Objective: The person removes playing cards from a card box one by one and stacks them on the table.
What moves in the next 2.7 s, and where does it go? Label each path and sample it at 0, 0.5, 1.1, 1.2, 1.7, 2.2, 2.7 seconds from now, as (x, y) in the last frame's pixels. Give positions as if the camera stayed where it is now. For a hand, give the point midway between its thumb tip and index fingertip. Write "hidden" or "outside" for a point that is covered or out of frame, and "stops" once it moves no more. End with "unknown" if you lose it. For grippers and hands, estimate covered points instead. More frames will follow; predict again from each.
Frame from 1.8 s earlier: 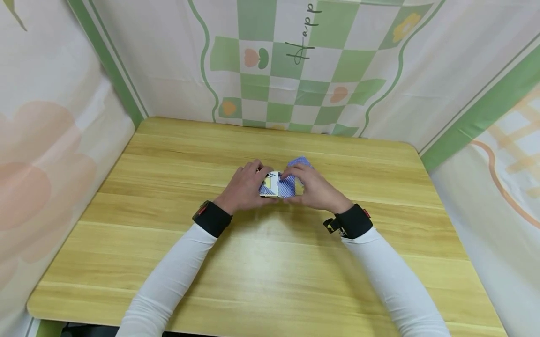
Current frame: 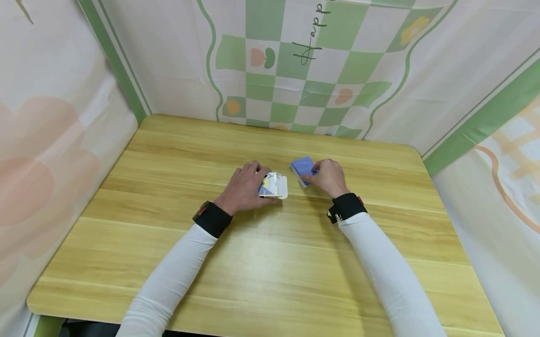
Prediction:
playing card box: (270, 185) (271, 186) (270, 185) (270, 185) (273, 184) (274, 183) (267, 168)
left hand: (281, 188) (281, 188) (282, 188) (282, 188) (285, 187) (290, 187) (275, 169)
right hand: (317, 174) (316, 175) (316, 176) (315, 176) (301, 176) (295, 186) (310, 183)

